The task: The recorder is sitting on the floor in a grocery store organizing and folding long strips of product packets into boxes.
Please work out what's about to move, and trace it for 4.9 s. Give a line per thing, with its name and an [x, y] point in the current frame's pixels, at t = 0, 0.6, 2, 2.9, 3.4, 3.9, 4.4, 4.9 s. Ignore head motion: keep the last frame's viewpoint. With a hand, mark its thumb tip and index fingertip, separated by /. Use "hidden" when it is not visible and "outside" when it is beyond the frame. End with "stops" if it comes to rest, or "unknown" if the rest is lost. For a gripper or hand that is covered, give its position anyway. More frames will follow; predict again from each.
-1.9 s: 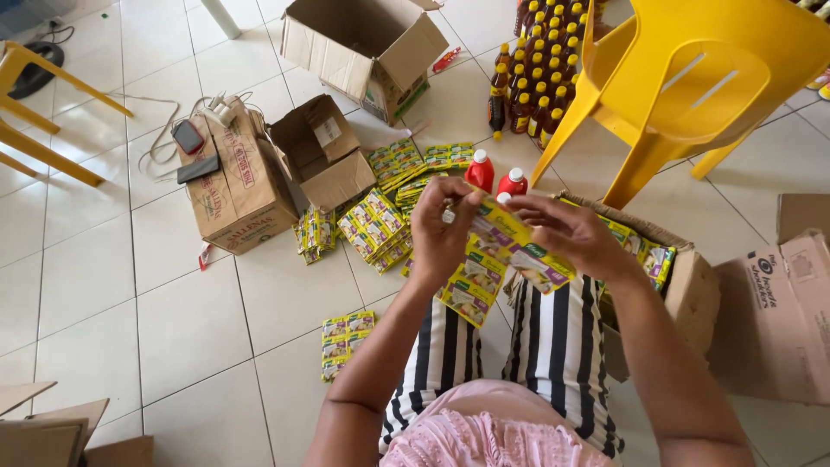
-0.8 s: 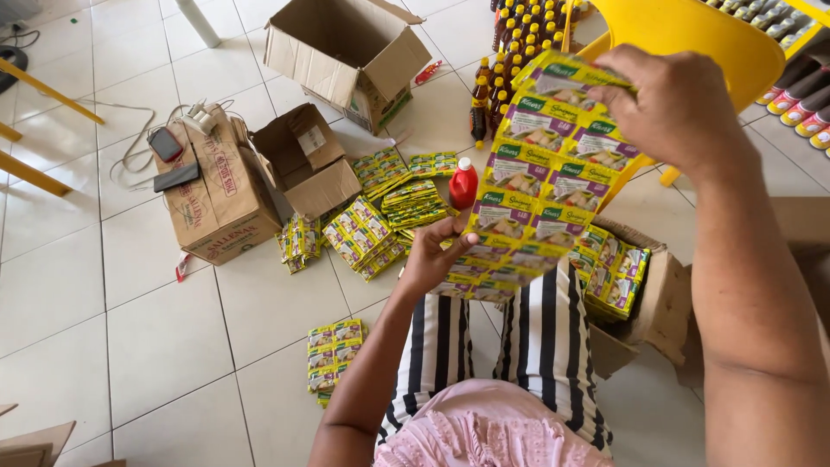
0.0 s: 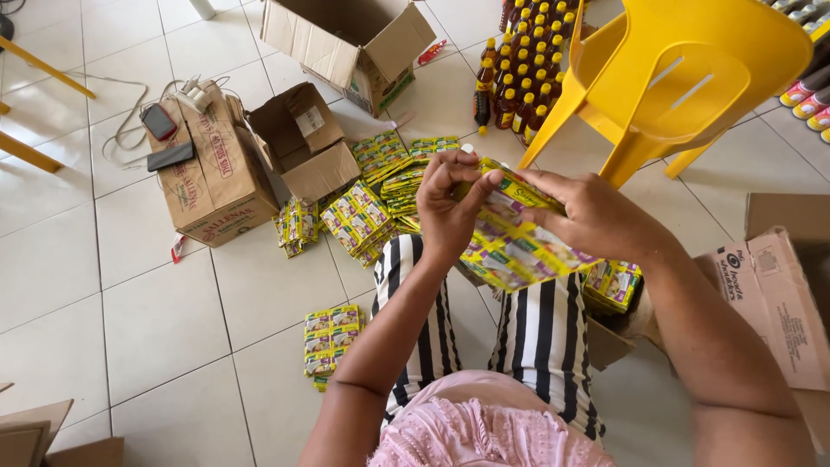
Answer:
yellow Knorr sachet strip: [516, 236] [564, 177] [545, 244] [630, 260] [635, 253] [642, 258] stops
left hand: [494, 178]/[479, 181] [476, 228]/[474, 218] [497, 246]/[518, 224] [596, 254]/[597, 246] [595, 246]/[605, 230] [579, 236]/[587, 210] [591, 245]/[588, 232] [487, 173]/[483, 167]
right hand: [524, 226]/[517, 172] [624, 131]/[613, 86] [568, 224]/[556, 203] [646, 278]/[668, 266] [607, 253]/[622, 235] [593, 235]/[608, 220] [604, 236]/[620, 223] [524, 184]/[530, 170]

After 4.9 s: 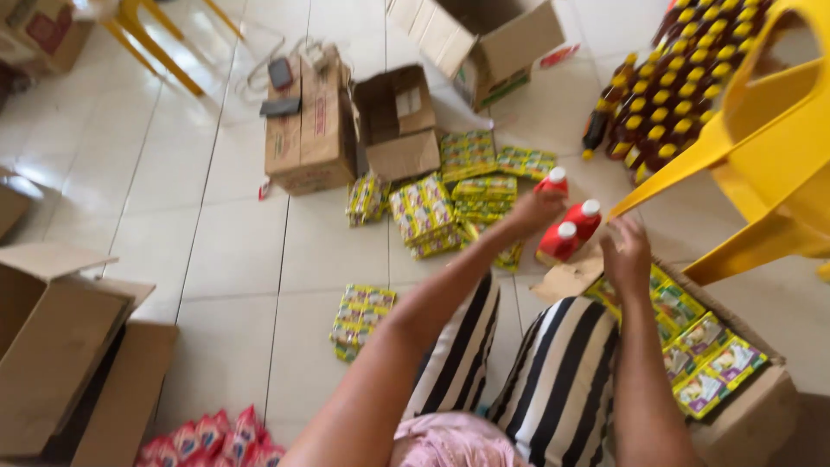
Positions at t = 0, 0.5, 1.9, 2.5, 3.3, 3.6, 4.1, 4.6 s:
yellow Knorr sachet strip: [421, 209] [421, 209] [426, 262] [423, 255] [544, 204] [605, 239] [721, 343] outside
left hand: [565, 207]/[564, 199] [413, 173]/[414, 174] [440, 280]/[448, 280] [442, 249]/[449, 259] [484, 256]/[475, 226] [517, 225]/[513, 220] [633, 287]/[632, 268] [666, 376]/[714, 294]
right hand: [602, 233]/[615, 219] [510, 180]/[510, 176] [448, 260]/[452, 261] [472, 230]/[464, 254] [605, 195]/[622, 128] [675, 308]/[718, 188] outside outside

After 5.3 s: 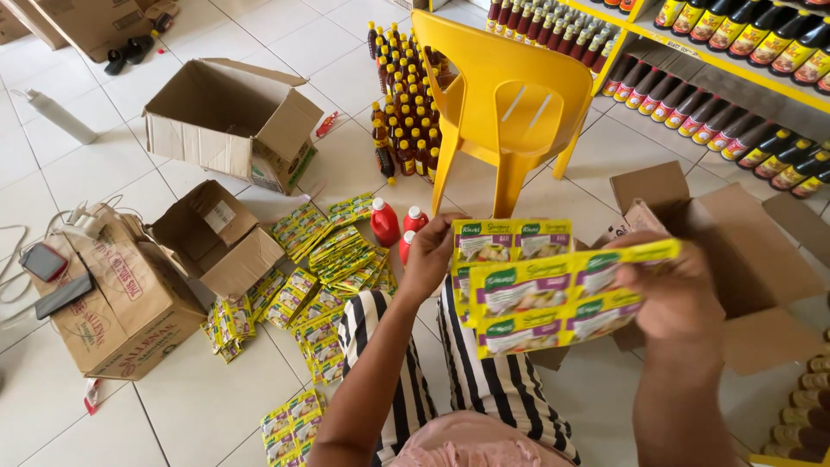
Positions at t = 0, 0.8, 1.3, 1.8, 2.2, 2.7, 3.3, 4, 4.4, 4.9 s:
yellow Knorr sachet strip: [538, 285] [512, 268] [485, 302] [484, 303] [481, 307] [500, 310] [511, 320] [522, 303] [557, 235] [548, 266]
left hand: [458, 227]/[467, 222] [442, 224]/[454, 217] [466, 300]/[454, 274] [461, 311]/[439, 275] [458, 310]/[432, 274] [463, 341]/[445, 278] [446, 251]/[463, 253] [496, 298]/[491, 268] [515, 237]/[517, 228] [527, 295]/[522, 296]
right hand: [626, 274]/[620, 250] [551, 270]/[558, 258] [520, 283]/[525, 265] [533, 295]/[534, 279] [507, 313]/[521, 288] [544, 300]/[555, 278] [579, 362]/[570, 341] [575, 281]/[582, 271] [652, 266]/[597, 234] [566, 258]/[568, 242]

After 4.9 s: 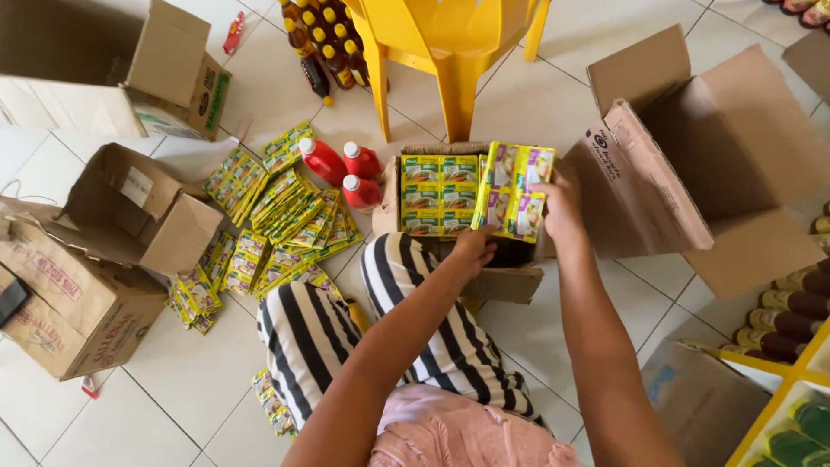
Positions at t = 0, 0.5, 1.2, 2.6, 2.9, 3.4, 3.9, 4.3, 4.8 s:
yellow Knorr sachet strip: [309, 280] [309, 280] [309, 280] [309, 280] [309, 280] [302, 299] [281, 307] [226, 296] [197, 308]
left hand: [495, 226]/[490, 225] [491, 235]/[494, 244] [435, 211]/[443, 205] [280, 327]/[285, 327] [300, 316]/[297, 321] [302, 306]/[286, 314] [275, 312]/[268, 319] [206, 300]/[205, 296] [80, 339]/[79, 325]
right hand: [533, 184]/[534, 161] [478, 188]/[485, 161] [473, 186]/[483, 159] [278, 286]/[279, 285] [308, 289]/[310, 289] [319, 303]/[321, 302] [324, 291]/[324, 281] [269, 282]/[251, 262] [230, 253]/[216, 243]

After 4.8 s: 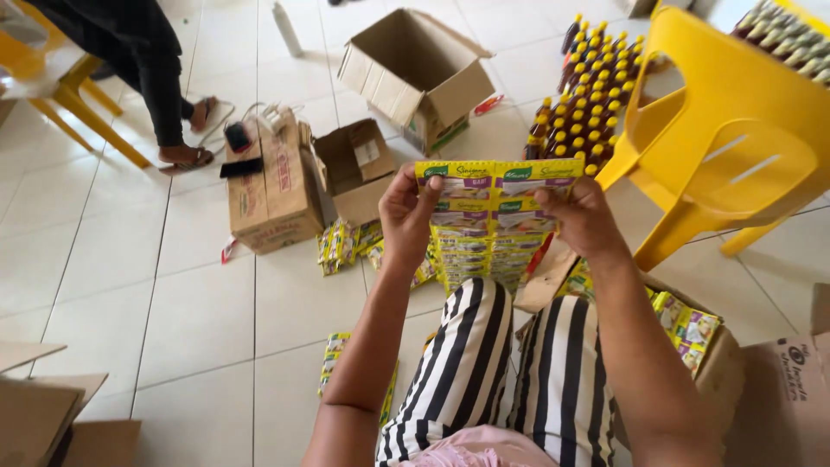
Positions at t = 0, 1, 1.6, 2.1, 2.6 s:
yellow Knorr sachet strip: [495, 214] [594, 282] [599, 269] [592, 285] [591, 293]
left hand: [434, 180]/[437, 173] [545, 226]/[554, 216] [560, 239]/[564, 227] [545, 250]/[544, 244] [536, 248]/[536, 241]
right hand: [538, 197]/[531, 187] [656, 301]/[658, 281] [640, 289]/[658, 271] [639, 300]/[671, 286] [651, 336]/[681, 341]

